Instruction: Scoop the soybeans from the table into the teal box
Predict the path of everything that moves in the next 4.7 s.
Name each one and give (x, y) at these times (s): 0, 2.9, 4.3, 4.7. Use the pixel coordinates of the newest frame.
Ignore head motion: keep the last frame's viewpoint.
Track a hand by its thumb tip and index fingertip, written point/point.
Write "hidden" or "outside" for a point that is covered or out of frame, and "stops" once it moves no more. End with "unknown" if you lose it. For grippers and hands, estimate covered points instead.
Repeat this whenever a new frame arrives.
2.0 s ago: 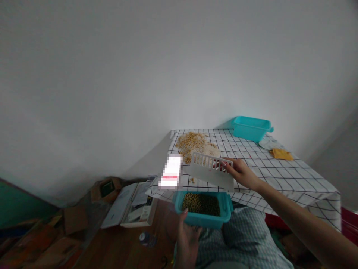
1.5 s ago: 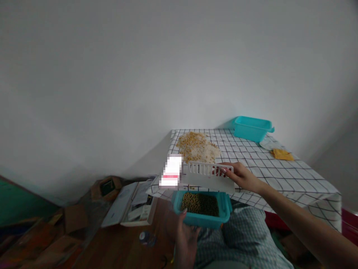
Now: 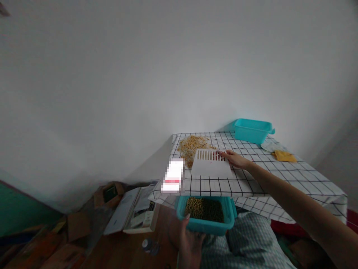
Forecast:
white slotted plastic scraper: (211, 163) (196, 134) (201, 139) (209, 138)
right hand: (215, 152)/(216, 159) (202, 125)/(201, 132) (208, 129)/(206, 136) (220, 126)/(216, 133)

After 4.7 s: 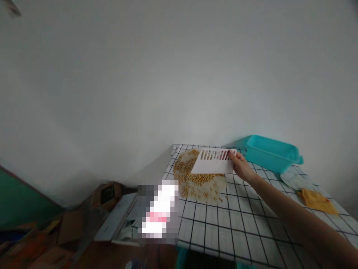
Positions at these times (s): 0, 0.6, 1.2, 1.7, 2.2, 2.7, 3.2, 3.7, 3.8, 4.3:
teal plastic box with beans: hidden outside (211, 266) (193, 261) (199, 265) (212, 267) stops
white slotted plastic scraper: (214, 161) (293, 229) (236, 240) (241, 223) (244, 232) (244, 254) (247, 213) (251, 213) (254, 215) (254, 219)
right hand: (229, 150)/(223, 155) (307, 248)/(304, 221) outside/(238, 233) (255, 243)/(244, 214) (258, 254)/(248, 223) outside/(250, 242) (269, 223)/(252, 203) (276, 219)/(258, 200) (281, 221)/(261, 204) (284, 226)/(263, 205)

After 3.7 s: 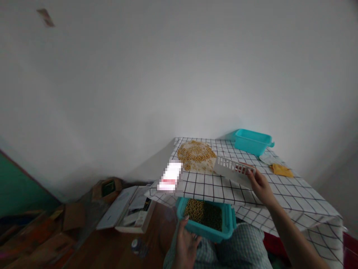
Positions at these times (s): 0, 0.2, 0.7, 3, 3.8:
white slotted plastic scraper: (234, 172) (235, 173) (236, 176) (210, 151) (210, 159)
right hand: (247, 169)/(239, 166) (250, 170)/(240, 167) (252, 173)/(242, 169) (217, 142)/(216, 146) (222, 150)/(218, 154)

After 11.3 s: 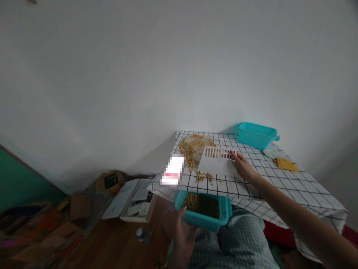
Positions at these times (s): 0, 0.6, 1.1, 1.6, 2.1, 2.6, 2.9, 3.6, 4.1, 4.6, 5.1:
white slotted plastic scraper: (218, 161) (215, 163) (216, 165) (216, 166) (216, 167) (215, 171) (217, 174) (211, 172) (222, 165) (216, 188) (215, 158)
batch of yellow soybeans: (204, 176) (204, 178) (204, 180) (204, 181) (204, 182) (205, 186) (205, 188) hidden hidden hidden hidden
right hand: (229, 151)/(228, 155) (227, 152)/(226, 155) (228, 155)/(227, 158) (228, 155)/(227, 159) (228, 156)/(226, 161) (229, 159)/(226, 165) (231, 163)/(226, 169) (224, 158)/(217, 163) (235, 155)/(231, 162) (229, 193)/(217, 189) (222, 161)/(216, 158)

